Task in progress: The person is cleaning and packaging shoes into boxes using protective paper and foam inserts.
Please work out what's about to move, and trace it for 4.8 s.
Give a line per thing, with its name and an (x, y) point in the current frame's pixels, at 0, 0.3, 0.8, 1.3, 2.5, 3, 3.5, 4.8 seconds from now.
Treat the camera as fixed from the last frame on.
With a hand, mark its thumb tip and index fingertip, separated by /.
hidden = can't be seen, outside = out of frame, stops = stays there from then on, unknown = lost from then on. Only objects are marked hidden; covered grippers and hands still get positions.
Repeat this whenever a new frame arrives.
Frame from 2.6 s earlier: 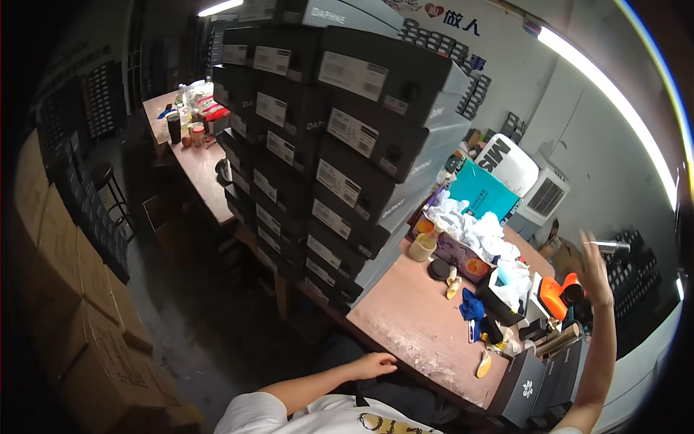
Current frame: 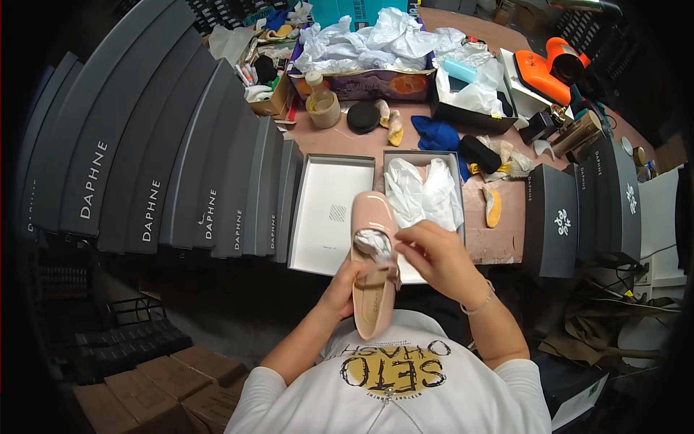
pink patent block-heel shoe: (373, 264) (367, 285) (369, 278) (369, 282) (373, 282) (372, 281) (363, 280) (371, 282)
crumpled white paper stuffing: (372, 243) (366, 269) hidden hidden hidden hidden (401, 269) (367, 267)
white foam toe insert: hidden hidden hidden (402, 265) (380, 286) (374, 262) (361, 262) hidden
left hand: (369, 264)/(384, 245) (374, 311)/(354, 263) (379, 307)/(360, 263) (380, 307)/(358, 265) (390, 312)/(353, 269) (388, 314)/(355, 268) (373, 308)/(352, 267) (376, 311)/(356, 269)
right hand: (394, 262)/(397, 248) (376, 287)/(369, 259) (377, 268)/(381, 248) (415, 256)/(414, 254) (402, 298)/(389, 278) (384, 285)/(381, 275) (398, 252)/(401, 242) (379, 273)/(379, 261)

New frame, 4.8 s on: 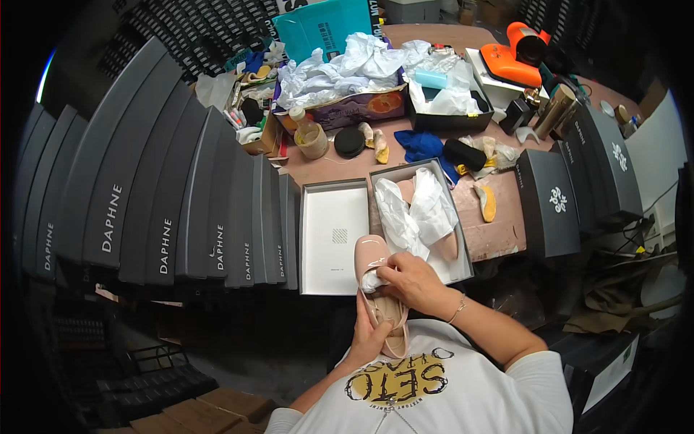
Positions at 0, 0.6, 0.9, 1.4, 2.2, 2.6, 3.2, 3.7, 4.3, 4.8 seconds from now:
pink patent block-heel shoe: (378, 293) (365, 284) (316, 225) stops
pink patent block-heel shoe: (434, 222) (434, 222) (430, 221) (434, 217) (404, 203) (356, 244) (359, 286) (376, 297) (379, 295) (381, 300)
white tissue wrapping sheet: (415, 212) (415, 212) (408, 214) (417, 191) (439, 220) (416, 237) (421, 223) stops
crumpled white paper stuffing: (373, 280) (362, 267) hidden hidden hidden hidden hidden hidden hidden hidden
crumpled white paper stuffing: hidden hidden hidden hidden (397, 238) (346, 266) (358, 273) (375, 286) (376, 277) (372, 273)
small white paper strap wrapper: hidden hidden hidden hidden (401, 203) (360, 240) (372, 299) (390, 278) (520, 274) hidden
left hand: (389, 321)/(364, 284) (380, 311)/(358, 273) (370, 263)/(349, 232) (410, 235)/(394, 212) (401, 253)/(388, 222) (351, 282)/(334, 246) (330, 280)/(365, 269) (378, 305)/(373, 283) (376, 297)/(386, 284) (385, 315)/(351, 279)
right hand: (386, 284)/(384, 272) (356, 268)/(366, 220) (415, 210)/(420, 177) (433, 207)/(439, 171) (447, 197)/(451, 185) (414, 222)/(410, 207) (401, 289)/(397, 283) (394, 280)/(392, 273) (524, 282)/(527, 279) (378, 279)/(377, 272)

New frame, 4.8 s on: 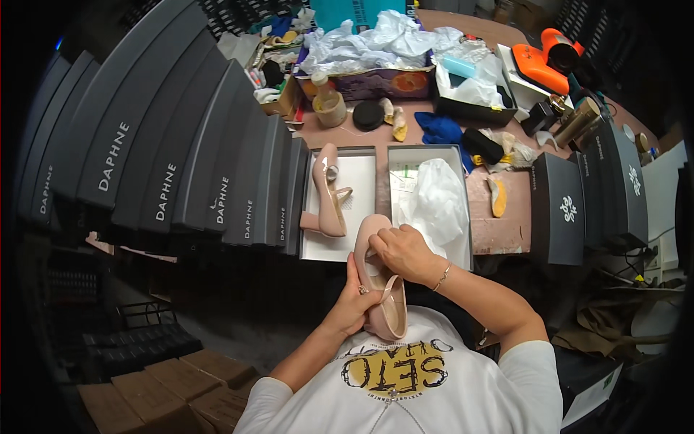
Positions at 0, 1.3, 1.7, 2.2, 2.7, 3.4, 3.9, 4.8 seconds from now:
crumpled white paper stuffing: (375, 250) (405, 176) (405, 176) (405, 176) (405, 176) (405, 176) (412, 173) (376, 256)
white foam toe insert: hidden (400, 265) (408, 250) (389, 269) (379, 260) (378, 248) (382, 252) hidden
right hand: (381, 255)/(381, 249) (413, 256)/(413, 249) (412, 245)/(403, 221) (410, 276)/(403, 261) (387, 291)/(381, 275) (377, 273)/(374, 266) (414, 178)/(416, 165) (385, 267)/(378, 222)

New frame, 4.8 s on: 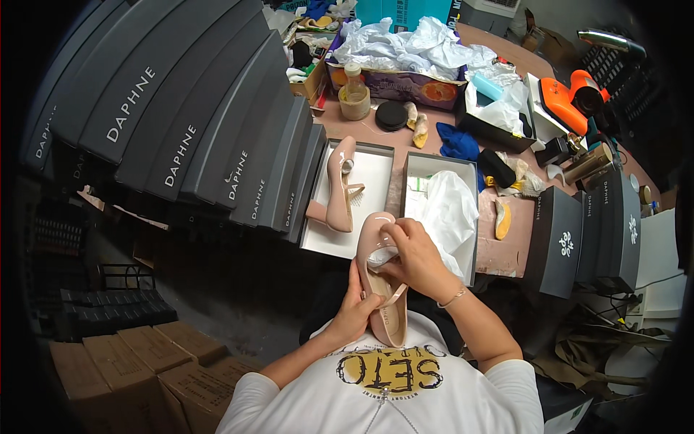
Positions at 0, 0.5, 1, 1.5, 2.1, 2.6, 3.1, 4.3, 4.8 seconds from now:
pink patent block-heel shoe: (339, 187) (339, 187) (339, 187) (339, 187) (402, 189) (500, 235) (496, 229) (453, 250) (449, 249)
pink patent block-heel shoe: (382, 279) (386, 256) (361, 258) (425, 207) (437, 196) (431, 202) (425, 208) (390, 244) (386, 243)
crumpled white paper stuffing: (382, 257) (387, 234) hidden hidden (437, 191) (434, 195) (432, 193) hidden hidden
left hand: (381, 297)/(366, 254) (372, 257)/(384, 236) (357, 235)/(403, 254) (407, 232)/(396, 199) (391, 209)/(382, 175) (446, 255)/(441, 225) (422, 225)/(410, 202) (381, 250)/(406, 250) (379, 259)/(393, 252)
right hand: (387, 270)/(389, 224) (402, 234)/(416, 181) (380, 323)/(382, 309) (410, 268)/(446, 210) (428, 232)/(439, 202) (505, 252)/(498, 238) (501, 246)/(500, 228) (458, 255)/(425, 249) (452, 253)/(427, 249)

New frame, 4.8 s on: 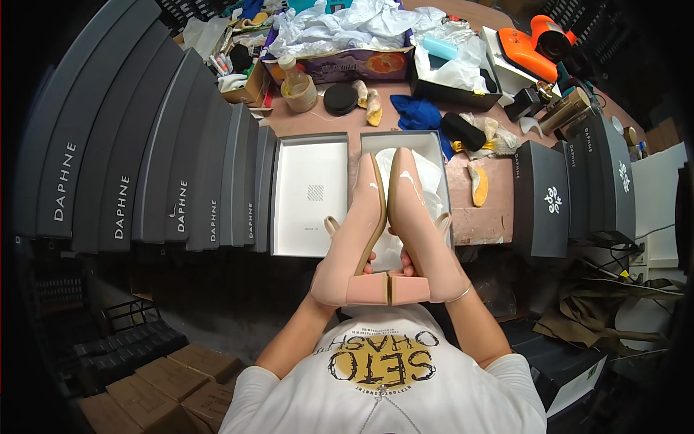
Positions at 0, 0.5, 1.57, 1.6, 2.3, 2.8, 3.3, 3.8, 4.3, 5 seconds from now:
pink patent block-heel shoe: (421, 230) (414, 232) (418, 206) (416, 206) (408, 230) (410, 229) (357, 234) (385, 328) (368, 339) (368, 340)
pink patent block-heel shoe: (356, 233) (346, 237) (311, 174) stops
yellow crepe rubber cleaning pad: (478, 184) (478, 184) (478, 184) (478, 184) (478, 184) (478, 184) (475, 180) (465, 200) (383, 308) (378, 308)
left hand: (348, 253)/(363, 242) (331, 248)/(351, 235) (391, 280)/(366, 219) (398, 281)/(378, 227) (346, 239)/(380, 241) (361, 260)/(372, 239) (303, 231)/(320, 233) (361, 263)/(379, 298) (366, 276)/(383, 304) (366, 279)/(382, 305)
right hand: (424, 235)/(397, 234) (407, 240)/(387, 231) (427, 209)/(398, 206) (423, 214)/(396, 211) (420, 233)/(397, 222) (396, 244)/(388, 224) (465, 190)/(470, 178) (456, 201)/(456, 192) (397, 323)/(376, 310) (390, 322)/(375, 310)

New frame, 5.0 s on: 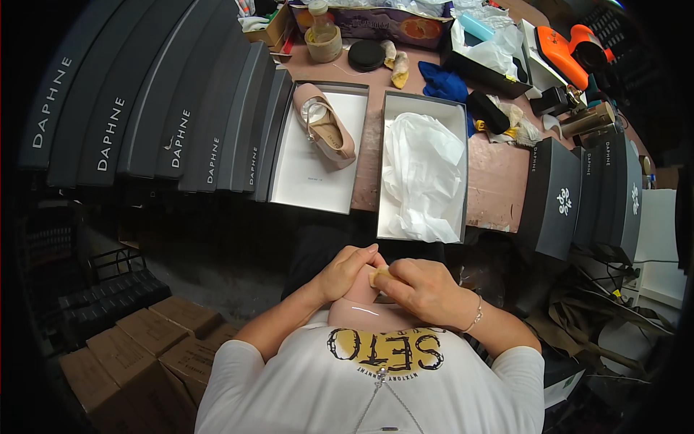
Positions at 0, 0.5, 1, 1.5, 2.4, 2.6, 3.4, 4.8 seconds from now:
pink patent block-heel shoe: (369, 312) (376, 312) (371, 313) (369, 313) (366, 313) (381, 309) (379, 306) (373, 281)
yellow crepe rubber cleaning pad: (377, 278) (400, 283) (373, 274) (374, 274) (369, 291) (401, 242) (415, 263) (406, 254)
left hand: (371, 244)/(383, 275) (373, 243)/(384, 273) (371, 245)/(383, 276) (367, 244)/(381, 275) (362, 243)/(378, 273) (359, 239)/(379, 269) (347, 294)/(372, 242) (382, 321)/(369, 234)
right hand: (393, 295)/(379, 280) (406, 304)/(394, 287) (385, 294)/(374, 281) (383, 294)/(377, 283) (379, 295)/(372, 283) (399, 256)/(396, 240) (410, 248)/(404, 246) (414, 262)/(404, 249)

